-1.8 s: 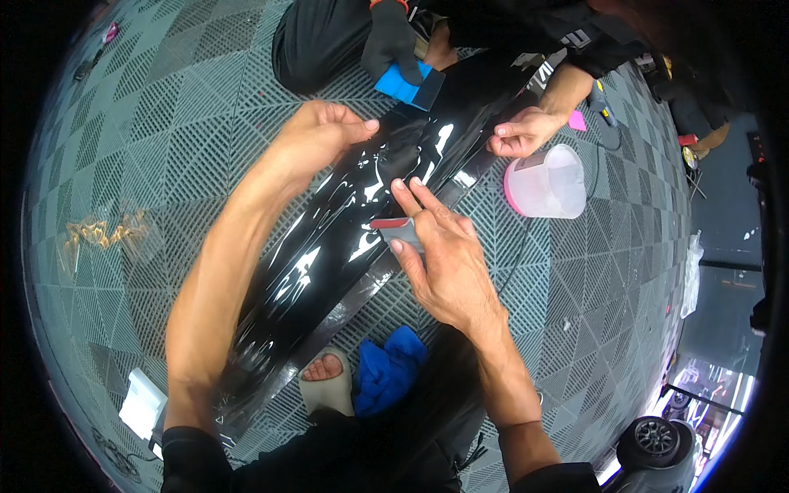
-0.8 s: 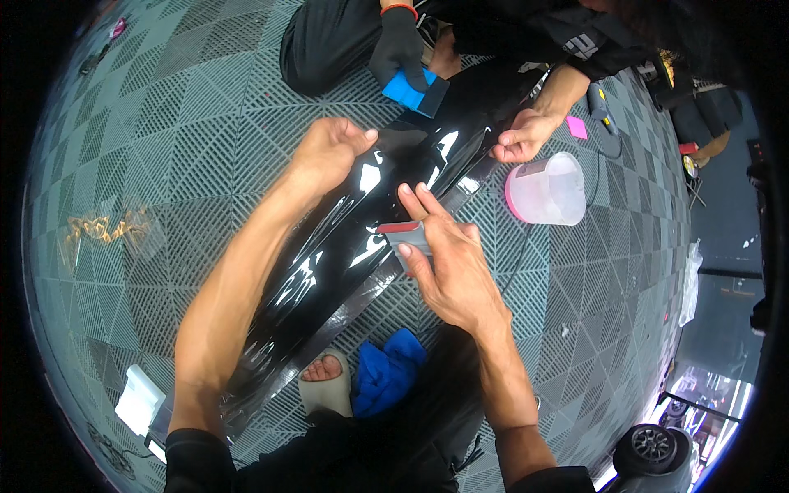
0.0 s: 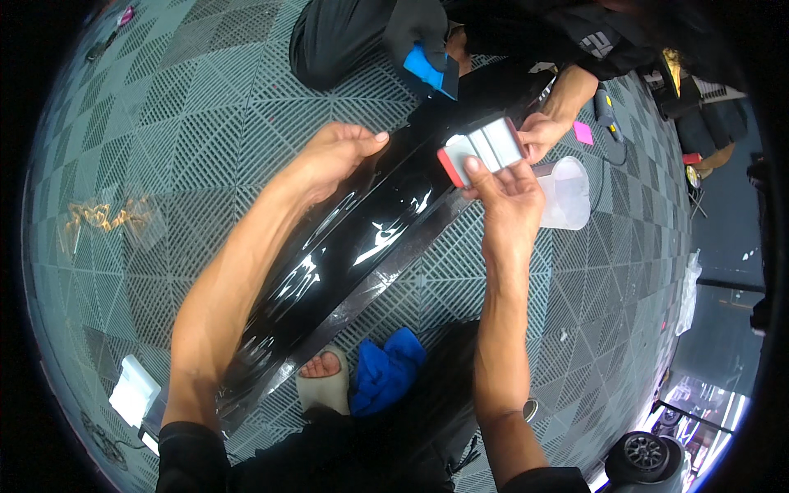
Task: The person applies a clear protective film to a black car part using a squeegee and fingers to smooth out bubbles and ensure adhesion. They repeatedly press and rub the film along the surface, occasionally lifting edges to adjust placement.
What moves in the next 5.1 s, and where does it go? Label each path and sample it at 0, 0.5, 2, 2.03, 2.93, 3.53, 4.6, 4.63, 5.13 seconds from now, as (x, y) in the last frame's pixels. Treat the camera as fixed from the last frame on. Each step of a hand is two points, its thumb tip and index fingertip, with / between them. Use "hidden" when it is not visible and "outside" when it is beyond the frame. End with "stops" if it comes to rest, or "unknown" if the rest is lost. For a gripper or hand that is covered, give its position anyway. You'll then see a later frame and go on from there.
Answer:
grey squeegee with red edges: (482, 152) (463, 150) (478, 140) (474, 141) (435, 159) (471, 143) (443, 167) (443, 169) (460, 156)
left hand: (386, 135)/(382, 151) (392, 139)/(390, 153) (393, 148)/(391, 163) (392, 149)/(392, 163) (400, 157)/(395, 178) (402, 157)/(405, 176) stops
right hand: (468, 161)/(480, 148) (443, 160)/(465, 150) (461, 155)/(481, 144) (454, 159)/(475, 147) (427, 178)/(447, 159) (458, 156)/(478, 151) (439, 180)/(442, 152) (439, 179)/(442, 151) (443, 175)/(452, 143)

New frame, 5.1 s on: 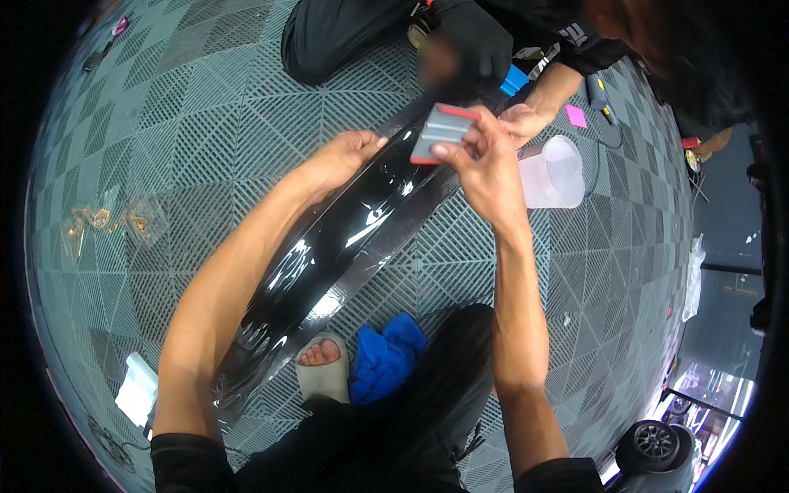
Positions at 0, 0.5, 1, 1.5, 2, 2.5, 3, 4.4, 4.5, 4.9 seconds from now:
grey squeegee with red edges: (444, 134) (438, 130) (436, 130) (442, 150) (437, 168) (458, 143) (438, 169) (461, 132) (457, 134) (422, 194)
clear protective film: (357, 232) (356, 233) (355, 234) (356, 235) (355, 236) (356, 235) (354, 236) (354, 233) (355, 231) (350, 217)
left hand: (387, 141)/(392, 159) (386, 138)/(389, 159) (386, 142)/(389, 159) (386, 139)/(392, 157) (388, 139)/(390, 160) (386, 138)/(392, 158) (386, 138)/(387, 158) (383, 126)/(387, 143) (385, 131)/(385, 143) (391, 138)/(370, 144)
right hand: (428, 153)/(435, 123) (432, 142)/(437, 122) (426, 140)/(440, 124) (426, 162)/(448, 148) (419, 166)/(449, 160) (428, 155)/(455, 142) (421, 170)/(444, 150) (438, 134)/(464, 117) (436, 139)/(463, 119) (402, 198)/(416, 176)

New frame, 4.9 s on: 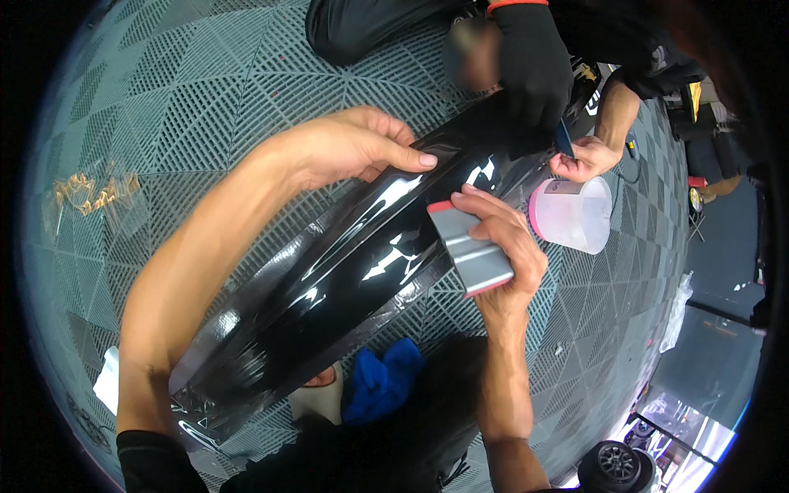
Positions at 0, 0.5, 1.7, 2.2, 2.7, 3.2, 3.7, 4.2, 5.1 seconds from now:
grey squeegee with red edges: (471, 246) (468, 252) (464, 251) (470, 253) (466, 249) (481, 251) (482, 235) (494, 227) (468, 206)
clear protective film: (376, 256) (382, 243) (381, 242) (382, 243) (384, 241) (386, 244) (382, 246) (385, 249) (387, 256)
left hand: (442, 165)/(412, 165) (433, 164)/(402, 157) (423, 152)/(395, 150) (432, 148)/(401, 147) (427, 139)/(396, 146) (433, 141)/(398, 152) (426, 137)/(398, 150) (433, 142)/(405, 154) (429, 159)/(417, 170)
right hand: (444, 244)/(469, 225) (449, 249)/(461, 227) (451, 250)/(457, 228) (457, 253)/(463, 229) (456, 247)/(457, 223) (461, 248)/(476, 226) (464, 237)/(472, 205) (475, 225)/(483, 193) (467, 204)/(466, 171)

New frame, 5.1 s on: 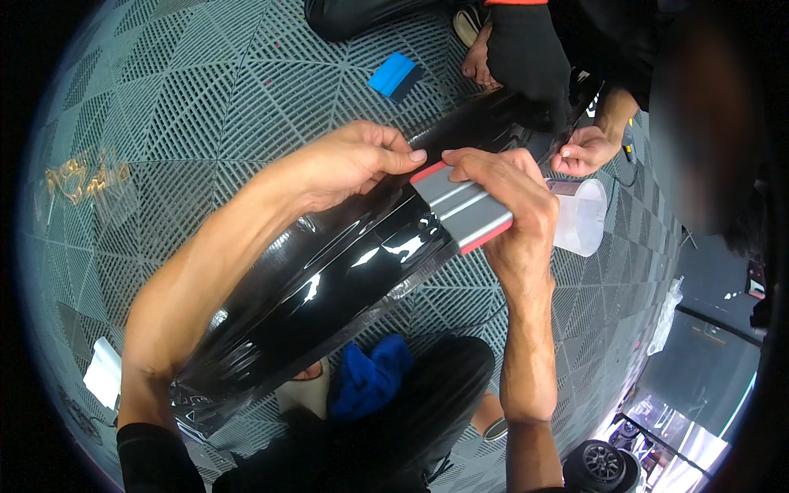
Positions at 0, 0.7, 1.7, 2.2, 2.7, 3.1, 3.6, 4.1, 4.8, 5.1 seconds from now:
grey squeegee with red edges: (461, 206) (525, 163) (494, 207) (494, 203) (494, 204) (493, 204) (479, 197) (526, 195) (504, 164) (504, 164)
clear protective film: (376, 253) (375, 254) (384, 234) (378, 232) (376, 234) (373, 237) (369, 244) (374, 245) (370, 256) (364, 257)
left hand: (423, 155)/(411, 166) (423, 158)/(414, 171) (443, 165)/(398, 151) (432, 149)/(395, 144) (431, 146)/(406, 151) (431, 150)/(390, 151) (431, 152)/(402, 155) (435, 161)/(417, 172) (430, 158)/(421, 169) (426, 154)/(422, 168)
right hand: (460, 203)/(462, 169) (503, 158)/(512, 144) (465, 181)/(511, 184) (459, 179)/(509, 181) (462, 179)/(510, 181) (460, 182)/(509, 184) (441, 174)/(485, 172) (486, 185)/(508, 186) (471, 166)/(508, 150) (465, 173)/(500, 155)

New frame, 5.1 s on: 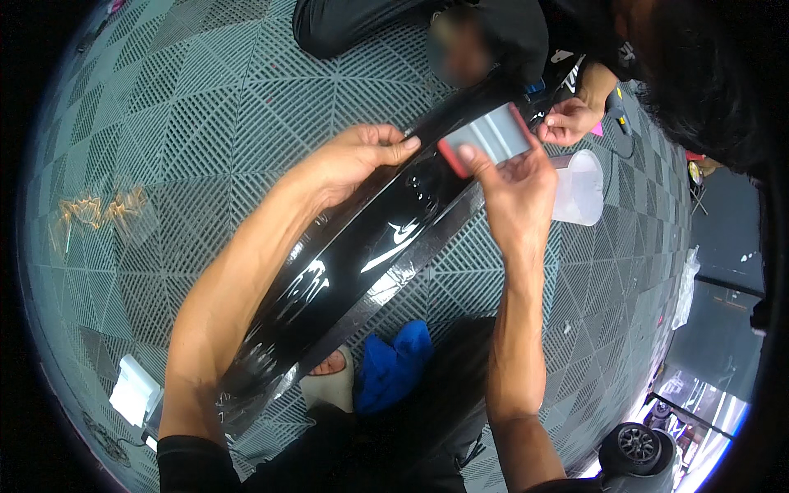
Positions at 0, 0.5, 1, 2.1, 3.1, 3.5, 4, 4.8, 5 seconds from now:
grey squeegee with red edges: (486, 139) (463, 173) (483, 157) (474, 146) (473, 147) (472, 141) (460, 146) (482, 306) (491, 323)
clear protective film: (374, 243) (372, 244) (368, 245) (361, 250) (362, 255) (360, 247) (355, 252) (375, 238) (375, 237)
left hand: (417, 143)/(416, 156) (414, 143)/(413, 153) (409, 142)/(409, 153) (400, 128)/(409, 157) (391, 154)/(372, 162) (384, 142)/(372, 158) (390, 150)/(379, 163) (382, 152)/(370, 164) (384, 156)/(373, 167)
right hand: (451, 152)/(483, 133) (443, 176)/(467, 157) (451, 172)/(474, 147) (453, 158)/(477, 139) (447, 164)/(479, 152) (443, 155)/(477, 157) (433, 163)/(467, 170) (523, 288)/(485, 293) (528, 277)/(492, 314)

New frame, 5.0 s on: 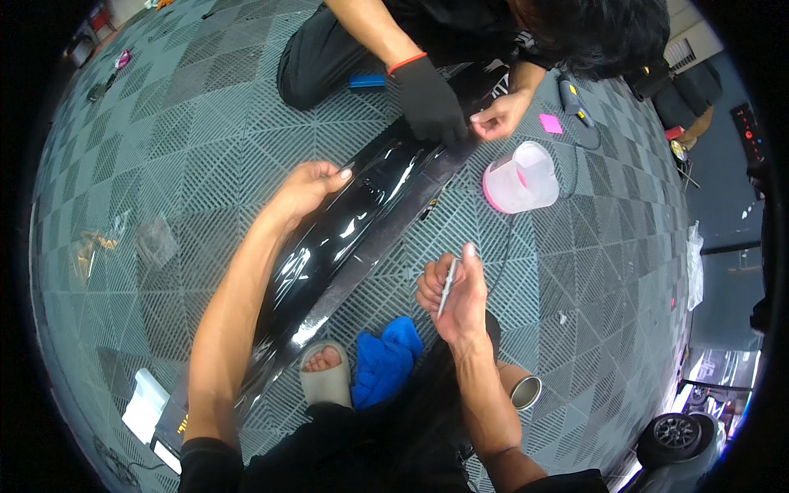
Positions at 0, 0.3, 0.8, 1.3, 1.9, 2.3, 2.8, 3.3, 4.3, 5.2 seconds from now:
grey squeegee with red edges: (448, 287) (420, 269) hidden hidden hidden hidden hidden hidden hidden hidden
clear protective film: (348, 234) (339, 240) (333, 240) stops
left hand: (349, 173)/(344, 185) (351, 175)/(347, 187) (357, 175)/(351, 190) (355, 175)/(350, 189) (357, 176)/(350, 193) (356, 176)/(349, 190) (329, 189)/(319, 157) (351, 236)/(357, 206) stops
right hand: (471, 241)/(449, 281) (396, 264)/(389, 226) (369, 247)/(356, 205) (378, 235)/(360, 206) (385, 224)/(365, 201) (388, 221)/(369, 198) (391, 223)/(373, 201) (387, 222)/(371, 198) stops

